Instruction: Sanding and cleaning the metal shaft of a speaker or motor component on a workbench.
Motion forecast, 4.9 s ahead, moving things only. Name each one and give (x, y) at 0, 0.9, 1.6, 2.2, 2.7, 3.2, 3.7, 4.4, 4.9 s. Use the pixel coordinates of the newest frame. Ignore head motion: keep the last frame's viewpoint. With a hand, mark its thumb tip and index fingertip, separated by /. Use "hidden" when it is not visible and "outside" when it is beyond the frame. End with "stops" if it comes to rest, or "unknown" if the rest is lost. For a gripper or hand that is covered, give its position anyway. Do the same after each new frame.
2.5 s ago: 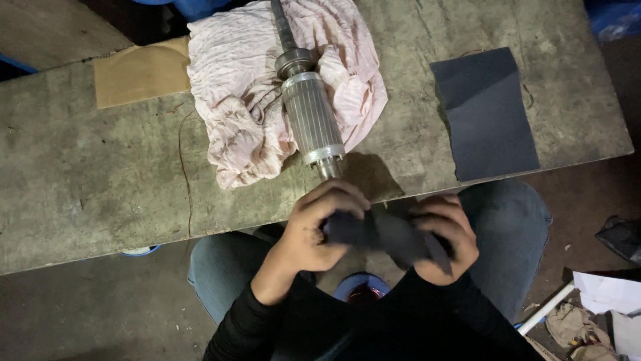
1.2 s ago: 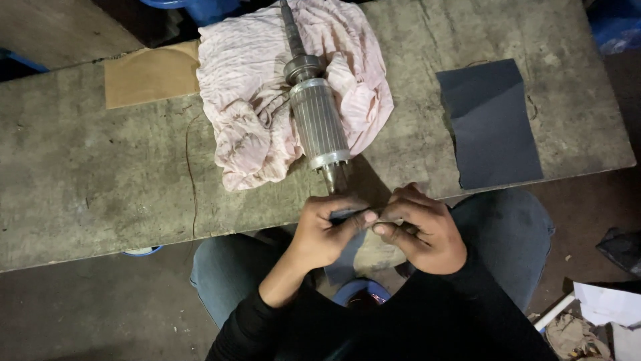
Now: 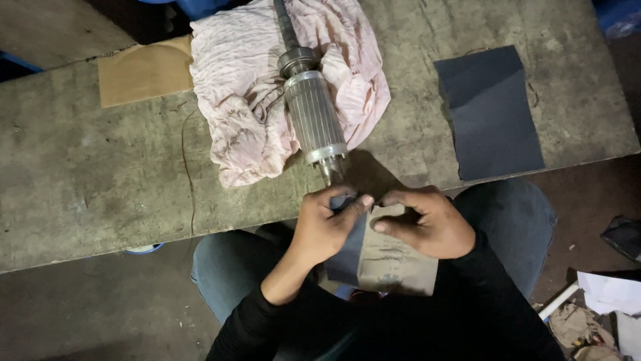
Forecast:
dark grey sandpaper strip: (348, 246) (342, 213) (332, 207) (328, 205) (325, 206) (333, 192) (310, 185) (294, 256) (338, 263)
torn sandpaper piece with tan backing: (399, 253) (403, 210) (405, 216) (400, 217) (404, 221) (406, 226) (458, 212) (445, 80) (445, 80)
left hand: (370, 191)/(367, 205) (345, 184)/(346, 182) (343, 177)/(338, 210) (337, 181)/(336, 207) (342, 174)/(341, 189) (350, 197)/(352, 201) (324, 193)/(325, 197) (321, 263)/(319, 257) (355, 279)/(365, 280)
right hand: (377, 223)/(374, 205) (403, 207)/(397, 189) (394, 212)/(386, 199) (386, 218)/(385, 203) (396, 222)/(383, 184) (413, 211)/(396, 187) (422, 194)/(427, 171) (487, 156)/(516, 139) (397, 239)/(377, 211)

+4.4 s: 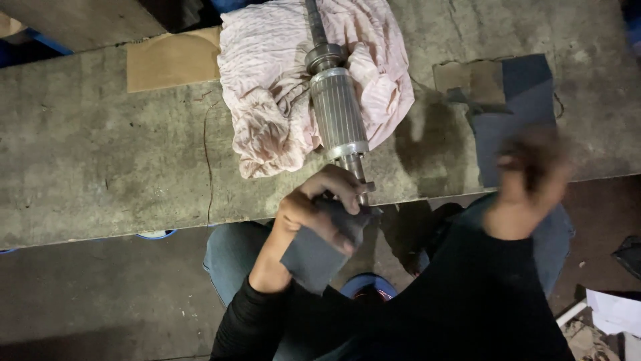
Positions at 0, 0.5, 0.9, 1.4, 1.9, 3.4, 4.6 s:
dark grey sandpaper strip: (322, 246) (358, 258) (372, 241) (374, 231) (388, 215) (382, 223) (366, 239)
left hand: (349, 255)/(347, 248) (380, 273)/(389, 275) (386, 260)/(393, 263) (389, 243)/(401, 247) (391, 224)/(402, 214) (334, 165)/(334, 147) (337, 170)/(343, 140)
right hand: (512, 163)/(544, 146) (416, 240)/(397, 211) (420, 222)/(407, 194) (424, 207)/(406, 175) (415, 192)/(408, 160) (381, 238)/(382, 197) (370, 254)/(360, 224)

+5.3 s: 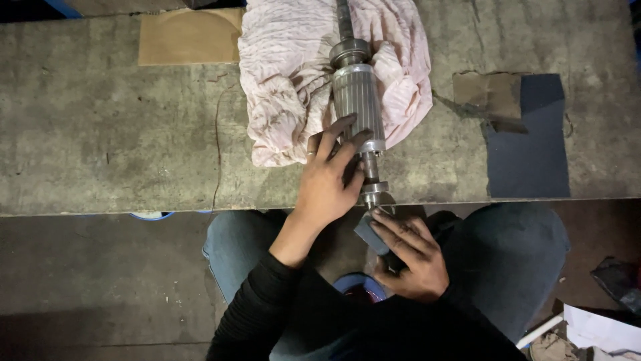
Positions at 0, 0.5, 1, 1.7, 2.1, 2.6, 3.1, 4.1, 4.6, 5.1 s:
dark grey sandpaper strip: (377, 238) (378, 240) (374, 237) (373, 241) (374, 240) (373, 234) (406, 238) (389, 224) stops
right hand: (376, 252)/(372, 225) (376, 252)/(373, 224) (373, 250)/(373, 222) (367, 257)/(374, 225) (367, 251)/(372, 225) (369, 249)/(374, 221) (398, 251)/(405, 221) (385, 229)/(377, 208) (388, 224)/(378, 206) (384, 230)/(378, 208)

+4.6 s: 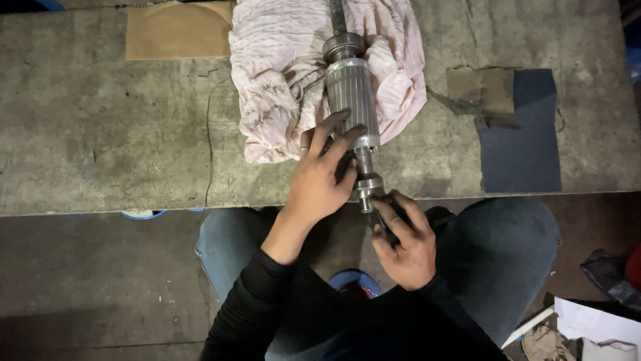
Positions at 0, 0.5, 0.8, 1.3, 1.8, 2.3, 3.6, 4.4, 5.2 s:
left hand: (354, 163)/(367, 131) (354, 161)/(368, 129) (355, 161)/(369, 128) (355, 164)/(368, 129) (361, 164)/(369, 128) (375, 180)/(366, 133) (369, 185)/(364, 134) stops
right hand: (383, 219)/(373, 201) (379, 225)/(373, 203) (376, 223)/(372, 202) (376, 228)/(371, 205) (377, 224)/(371, 203) (378, 223)/(373, 202) (375, 233)/(369, 209) (373, 232)/(367, 207) (370, 236)/(364, 211)

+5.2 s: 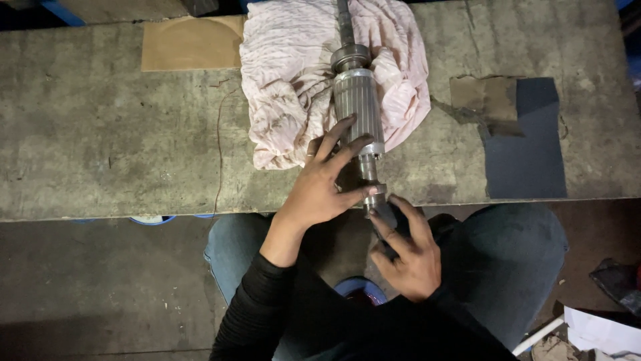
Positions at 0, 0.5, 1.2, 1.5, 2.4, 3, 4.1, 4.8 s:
dark grey sandpaper strip: (391, 226) (387, 227) (388, 239) (404, 230) (391, 229) stops
left hand: (377, 191)/(371, 142) (382, 192)/(376, 144) (379, 191)/(372, 139) (358, 164)/(364, 130) (366, 156)/(355, 117) stops
right hand: (377, 242)/(371, 217) (380, 237)/(372, 215) (385, 248)/(380, 223) (396, 240)/(399, 212) (387, 235)/(384, 212) stops

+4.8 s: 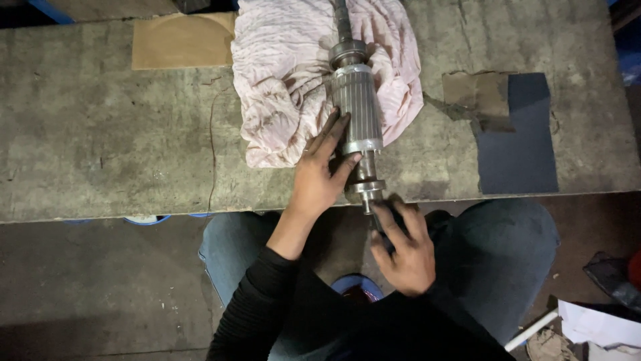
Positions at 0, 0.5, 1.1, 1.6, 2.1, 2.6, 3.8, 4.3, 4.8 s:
left hand: (358, 156)/(346, 116) (358, 156)/(345, 116) (361, 156)/(350, 115) (357, 156)/(344, 115) (357, 155)/(344, 116) (359, 156)/(347, 116) (370, 157)/(347, 134) (369, 164)/(365, 126) (363, 156)/(359, 125)

